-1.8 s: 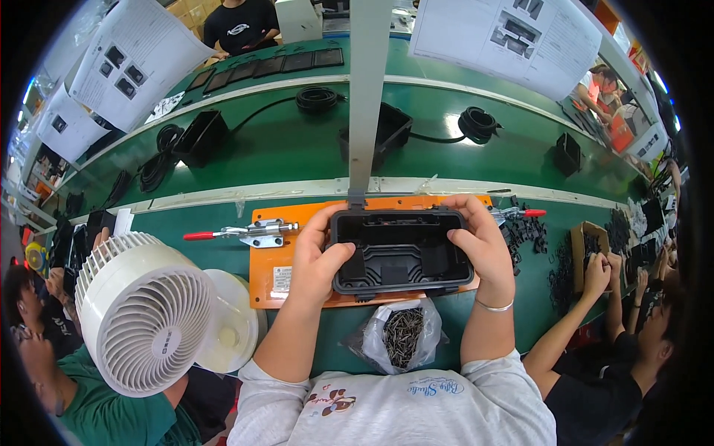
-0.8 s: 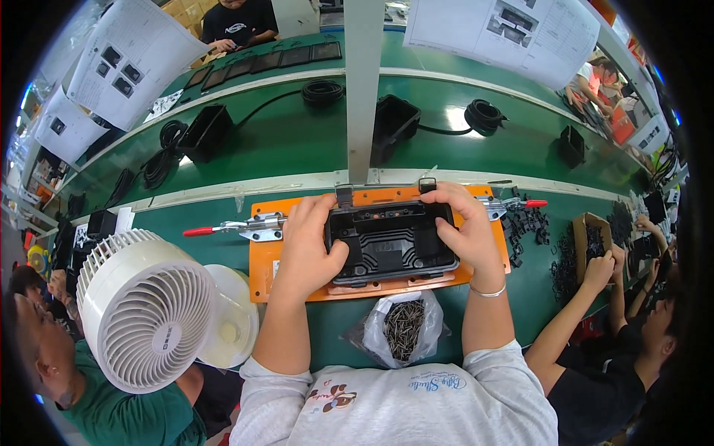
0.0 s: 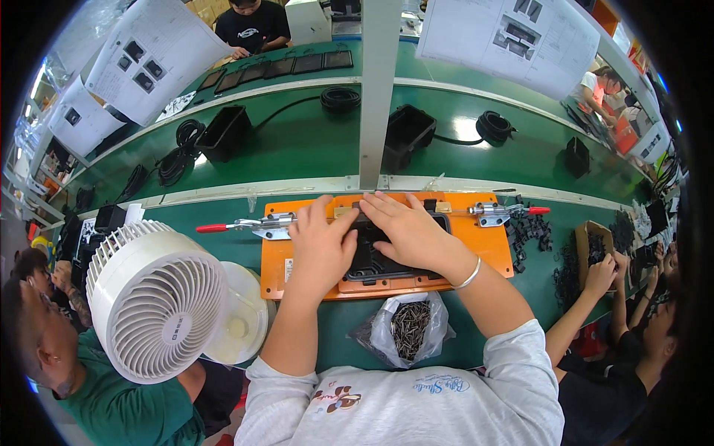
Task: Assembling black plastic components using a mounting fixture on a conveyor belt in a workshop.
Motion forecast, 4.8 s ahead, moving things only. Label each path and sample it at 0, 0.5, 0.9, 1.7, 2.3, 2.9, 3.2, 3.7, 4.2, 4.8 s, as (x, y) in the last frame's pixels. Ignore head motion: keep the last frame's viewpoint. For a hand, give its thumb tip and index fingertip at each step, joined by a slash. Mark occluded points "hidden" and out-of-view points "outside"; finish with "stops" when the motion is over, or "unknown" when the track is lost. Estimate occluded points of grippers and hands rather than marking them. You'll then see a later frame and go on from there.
black plastic housing: (390, 252) (395, 247) (390, 252) (385, 259) (385, 260) (385, 256) (390, 251) (400, 241) (426, 257) (482, 184)
red-handled toggle clamp lever: (212, 229) (212, 229) (212, 229) (222, 202) (216, 201) (210, 200) (211, 226) stops
left hand: (348, 231)/(351, 209) (350, 234)/(354, 210) (323, 230)/(308, 205) (248, 197)/(220, 187) (299, 177)/(289, 206) (229, 175)/(208, 176) (327, 208)/(304, 196) (355, 244)/(337, 247) (389, 279)/(365, 283) (394, 296)/(372, 283)
right hand: (382, 240)/(367, 202) (420, 230)/(430, 179) (360, 235)/(353, 186) (355, 230)/(355, 187) (354, 230)/(354, 187) (355, 231)/(352, 187) (363, 232)/(364, 183) (445, 228)/(454, 206) (477, 239)/(490, 222) (526, 190)/(530, 184)

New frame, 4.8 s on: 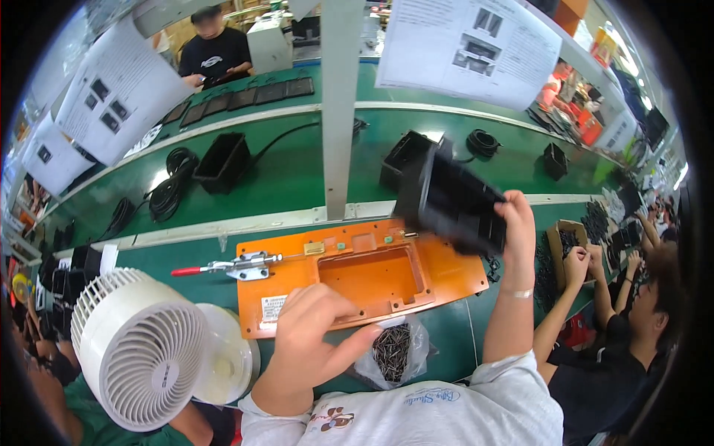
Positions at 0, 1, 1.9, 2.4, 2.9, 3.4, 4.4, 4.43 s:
black plastic housing: (452, 203) (506, 166) stops
black plastic housing: (407, 158) (422, 146) (372, 273) stops
left hand: (376, 327)/(352, 318) (367, 317)/(349, 299) (317, 308)/(300, 292) (335, 305)/(322, 289) (344, 305)/(331, 290) (343, 307)/(330, 290) (396, 316)/(386, 299) (397, 316)/(387, 300)
right hand: (497, 204)/(500, 198) (423, 161)/(424, 155) (369, 324)/(365, 294) (470, 245)/(479, 228) (486, 251)/(491, 246) (515, 230)/(513, 237) (461, 244)/(463, 242) (462, 242)/(463, 241)

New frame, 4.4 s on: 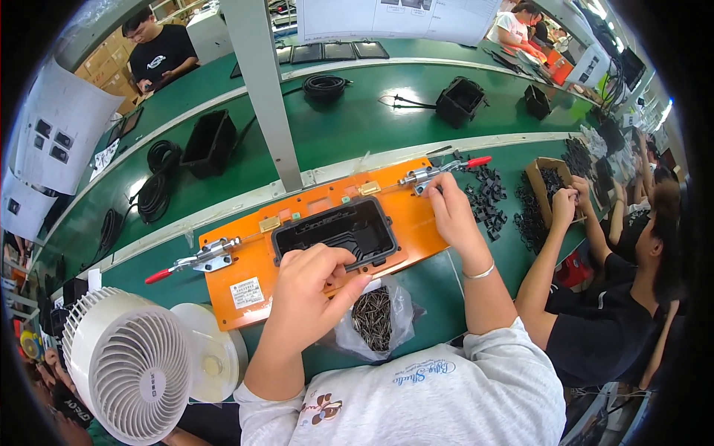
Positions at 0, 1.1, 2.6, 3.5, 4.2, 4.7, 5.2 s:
small black plastic latch: hidden (396, 227) (372, 248) (371, 252) (356, 189) stops
small black plastic latch: hidden hidden (343, 263) (348, 265) (260, 238) (264, 235) (281, 214)
left hand: (364, 282)/(350, 266) (383, 271)/(368, 238) (358, 268)/(357, 260) (361, 264)/(353, 256) (271, 240)/(269, 215) (266, 238)/(258, 222) (285, 213)/(284, 206)
right hand: (430, 191)/(431, 189) (409, 238)/(406, 229) (372, 256)/(366, 230) (370, 273)/(369, 227) (360, 191)/(359, 183) (358, 193)/(356, 180) (373, 328)/(375, 316)

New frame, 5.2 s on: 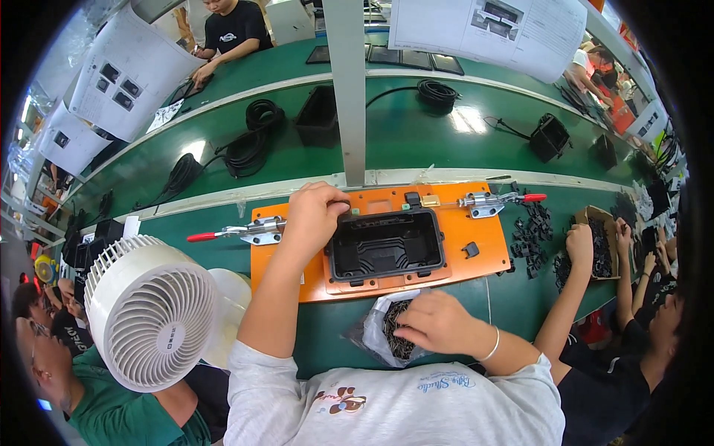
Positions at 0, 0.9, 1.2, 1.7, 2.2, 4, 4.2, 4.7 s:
black plastic housing: (385, 244) (385, 244) (385, 244) (385, 244) (385, 244) (371, 247) (370, 247) (377, 244)
small metal hinge pin: hidden hidden (398, 290) (406, 291) (390, 320) (326, 212) hidden hidden
small metal hinge pin: hidden hidden (404, 307) (416, 290) (414, 321) hidden hidden hidden
left hand: (342, 204)/(343, 198) (352, 218)/(343, 210) (393, 294)/(387, 282) (405, 299)/(400, 294) (386, 323)/(382, 317) (318, 220)/(324, 208) (310, 219)/(311, 202) (206, 215)/(199, 229)
right hand: (400, 335)/(405, 323) (401, 331)/(403, 327) (409, 313)/(409, 309) (417, 297)/(419, 287) (419, 323)/(420, 316) (381, 240)/(371, 211) (366, 237)/(356, 204) (345, 229)/(347, 194)

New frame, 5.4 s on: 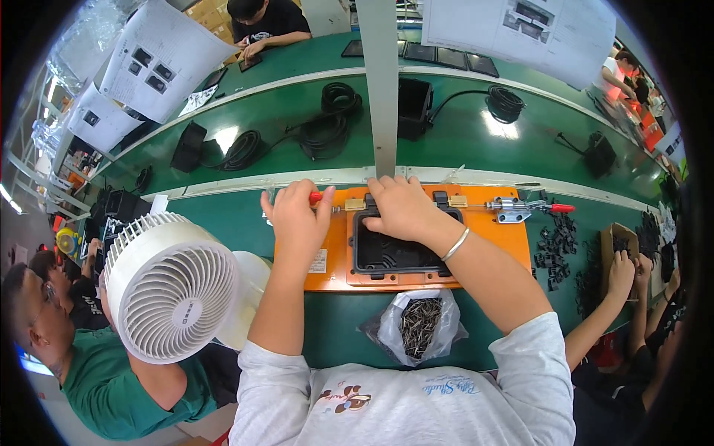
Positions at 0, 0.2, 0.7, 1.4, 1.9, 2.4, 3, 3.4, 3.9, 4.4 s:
black plastic housing: (402, 242) (407, 243) (414, 245) (413, 241) (410, 241) (419, 245) (433, 247) (515, 132) (526, 117) (526, 117)
black plastic housing: (413, 108) (413, 108) (413, 108) (413, 108) (413, 108) (413, 108) (413, 108) (413, 108) (413, 108) (472, 112)
red-handled toggle clamp lever: (312, 197) (226, 219) stops
red-handled toggle clamp lever: (562, 207) (562, 207) (566, 202) (574, 198) (562, 207) stops
small black plastic latch: (441, 198) (441, 198) (441, 198) (441, 198) (441, 198) (470, 197) (496, 212) hidden hidden hidden
small black plastic latch: (371, 200) (371, 200) (371, 200) (371, 200) (371, 200) (384, 190) (373, 192) hidden hidden hidden
left hand: (332, 193)/(314, 196) (338, 187)/(319, 175) (442, 225)/(433, 182) (383, 207)/(370, 174) (354, 221)/(331, 221) (382, 245)/(353, 257) (378, 234)/(354, 242) (406, 250)/(387, 241) (422, 267)/(404, 249) (428, 275)/(412, 222)
right hand: (372, 222)/(377, 184) (397, 201)/(406, 155) (582, 182)/(569, 181) (584, 173)/(593, 171) (453, 233)/(475, 225) (482, 224)/(490, 221) (498, 256)/(523, 262) (552, 147)/(557, 156) (464, 133)/(460, 109) (458, 138)/(466, 135)

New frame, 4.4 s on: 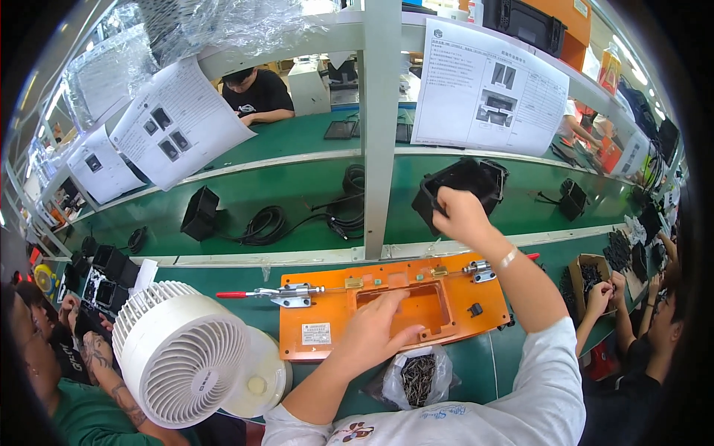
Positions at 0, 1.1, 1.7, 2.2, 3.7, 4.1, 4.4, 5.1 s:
black plastic housing: (452, 196) (406, 304) (408, 303) (406, 304) (412, 304) (409, 303) (411, 303) (403, 304)
small black plastic latch: (475, 310) hidden (450, 277) (459, 302) (426, 265) stops
small black plastic latch: hidden hidden hidden hidden hidden hidden (517, 288) (444, 321)
left hand: (422, 331)/(405, 290) (384, 339)/(371, 294) (413, 344)/(403, 306) (415, 346)/(405, 306) (414, 349)/(406, 311) (409, 347)/(398, 311) (409, 344)/(398, 309) (429, 349)/(429, 329)
right hand: (437, 215)/(444, 211) (463, 310)/(475, 297) (457, 296)/(460, 274) (461, 309)/(459, 295) (421, 270)/(427, 255) (506, 279)/(513, 272) (510, 294)/(519, 288) (437, 326)/(446, 316)

